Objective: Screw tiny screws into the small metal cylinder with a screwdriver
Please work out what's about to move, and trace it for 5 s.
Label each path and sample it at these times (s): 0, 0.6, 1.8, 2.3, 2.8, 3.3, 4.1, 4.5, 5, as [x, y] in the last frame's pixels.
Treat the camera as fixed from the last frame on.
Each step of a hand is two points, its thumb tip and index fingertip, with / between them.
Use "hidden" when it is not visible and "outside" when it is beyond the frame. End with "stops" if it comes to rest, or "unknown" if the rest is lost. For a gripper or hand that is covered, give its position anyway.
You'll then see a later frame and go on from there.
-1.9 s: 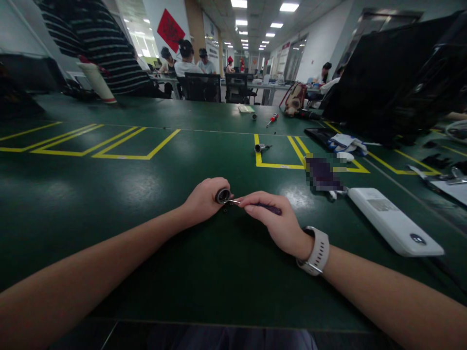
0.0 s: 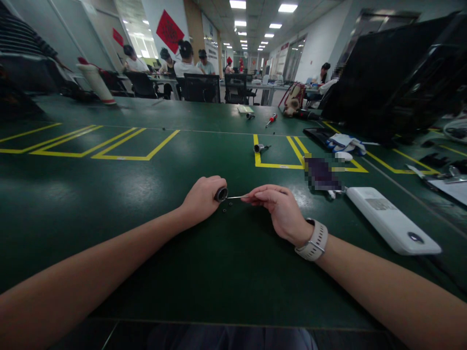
small metal cylinder: [222, 194] [220, 192] [211, 177] [220, 188] [222, 193] [222, 194] [223, 195] [223, 196] [213, 184]
purple-handled screwdriver: [252, 197] [257, 195] [262, 201] [252, 210] [247, 225] [245, 230] [245, 229] [246, 228] [255, 207]
left hand: [222, 194]/[222, 197] [226, 192]/[221, 195] [213, 183]/[219, 168] [224, 193]/[228, 179] [229, 194]/[231, 186] [229, 195]/[233, 185] [230, 194]/[234, 185] [228, 195]/[234, 185] [219, 186]/[219, 175]
right hand: [256, 193]/[250, 194] [255, 191]/[250, 194] [255, 192]/[253, 209] [246, 212]/[237, 215] [239, 222]/[232, 223] [234, 228]/[232, 230] [235, 225]/[231, 229] [236, 226]/[232, 228] [243, 202]/[241, 213]

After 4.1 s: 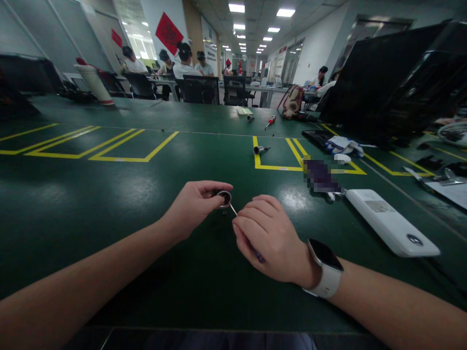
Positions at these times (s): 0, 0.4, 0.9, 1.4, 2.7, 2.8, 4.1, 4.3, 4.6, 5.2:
small metal cylinder: [224, 198] [224, 199] [214, 187] [214, 183] [225, 196] [224, 197] [221, 193] [222, 194] [220, 192] [229, 190]
purple-handled screwdriver: [247, 233] [248, 232] [257, 211] [252, 210] [250, 227] [249, 229] [253, 201] [253, 201] [255, 200] [262, 203]
left hand: [231, 198]/[235, 188] [229, 198]/[235, 188] [220, 189]/[220, 178] [218, 186]/[216, 176] [230, 197]/[231, 187] [231, 198]/[231, 188] [227, 194]/[225, 183] [226, 195]/[226, 185] [224, 192]/[222, 181] [232, 197]/[229, 184]
right hand: [237, 229]/[233, 233] [238, 230]/[234, 232] [245, 206]/[242, 217] [243, 204]/[242, 216] [241, 223]/[236, 226] [239, 225]/[235, 227] [245, 195]/[241, 203] [245, 197]/[241, 205] [246, 195]/[242, 201] [250, 203]/[246, 206]

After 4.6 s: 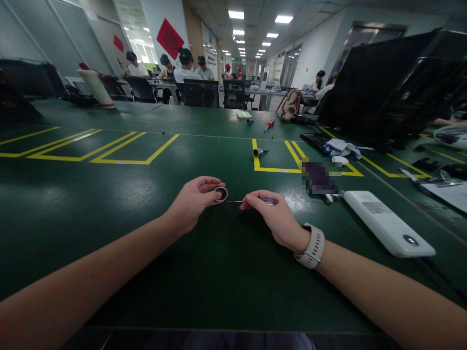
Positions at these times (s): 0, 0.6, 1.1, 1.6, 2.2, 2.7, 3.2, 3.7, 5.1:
purple-handled screwdriver: [255, 201] [261, 204] [257, 212] [252, 221] [247, 221] [246, 224] [247, 219] [250, 210] [251, 207]
left hand: [225, 194]/[222, 183] [232, 198]/[230, 186] [232, 197]/[232, 190] [231, 196]/[232, 190] [228, 195]/[230, 189] [228, 195]/[231, 190] [228, 199]/[233, 189] [229, 208]/[225, 196] [227, 200]/[223, 203]
right hand: [246, 196]/[242, 202] [250, 204]/[245, 207] [246, 210]/[241, 212] [243, 219]/[236, 220] [239, 221]/[231, 220] [239, 223]/[230, 223] [240, 219]/[232, 217] [242, 212]/[237, 214] [246, 204]/[236, 208]

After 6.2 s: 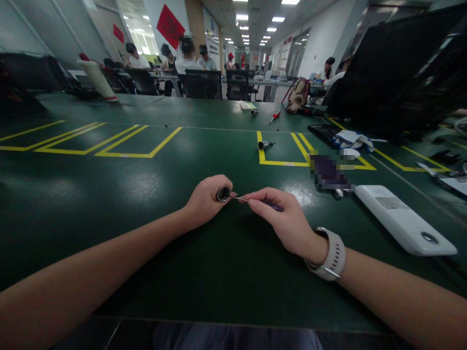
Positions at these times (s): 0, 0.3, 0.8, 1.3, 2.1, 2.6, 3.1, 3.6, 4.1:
purple-handled screwdriver: [258, 202] [255, 199] [254, 198] [256, 200] [252, 197] [253, 197] [257, 196] [249, 212] [250, 198]
right hand: [249, 202]/[243, 201] [254, 194]/[249, 194] [253, 195]/[247, 195] [250, 198]/[242, 197] [253, 191]/[249, 194] [255, 191]/[251, 194] [259, 190]/[254, 195] [242, 215]/[232, 213] [251, 193]/[243, 192]

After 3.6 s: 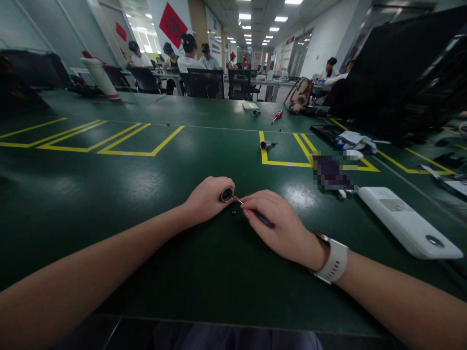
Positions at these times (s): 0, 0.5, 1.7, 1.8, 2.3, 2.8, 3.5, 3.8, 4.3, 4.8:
purple-handled screwdriver: [254, 212] [255, 197] [255, 194] [258, 201] [258, 197] [259, 207] [259, 204] [258, 197] [264, 198] [265, 194]
right hand: [247, 214]/[237, 213] [256, 193]/[248, 192] [257, 194]/[248, 192] [251, 205]/[240, 199] [257, 192]/[248, 193] [250, 211]/[241, 211] [252, 206]/[242, 205] [259, 191]/[252, 193] [257, 197]/[250, 199] [261, 193]/[254, 196]

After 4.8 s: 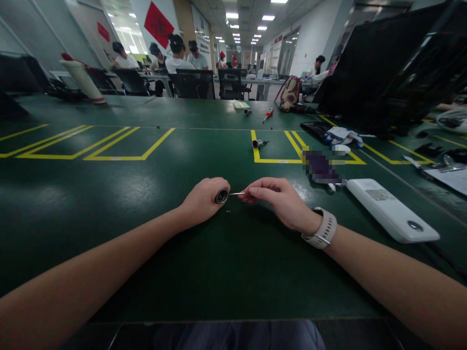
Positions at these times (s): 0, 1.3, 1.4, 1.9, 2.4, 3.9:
purple-handled screwdriver: [254, 192] [257, 192] [258, 192] [258, 194] [260, 192] [270, 190]
left hand: [223, 196]/[225, 198] [221, 194]/[221, 195] [223, 193]/[221, 194] [230, 196]/[230, 196] [231, 202]/[234, 200] [233, 204]/[233, 201]
right hand: [249, 191]/[243, 194] [258, 185]/[256, 189] [258, 184]/[256, 190] [255, 189]/[254, 194] [258, 188]/[255, 192] [267, 183]/[266, 191]

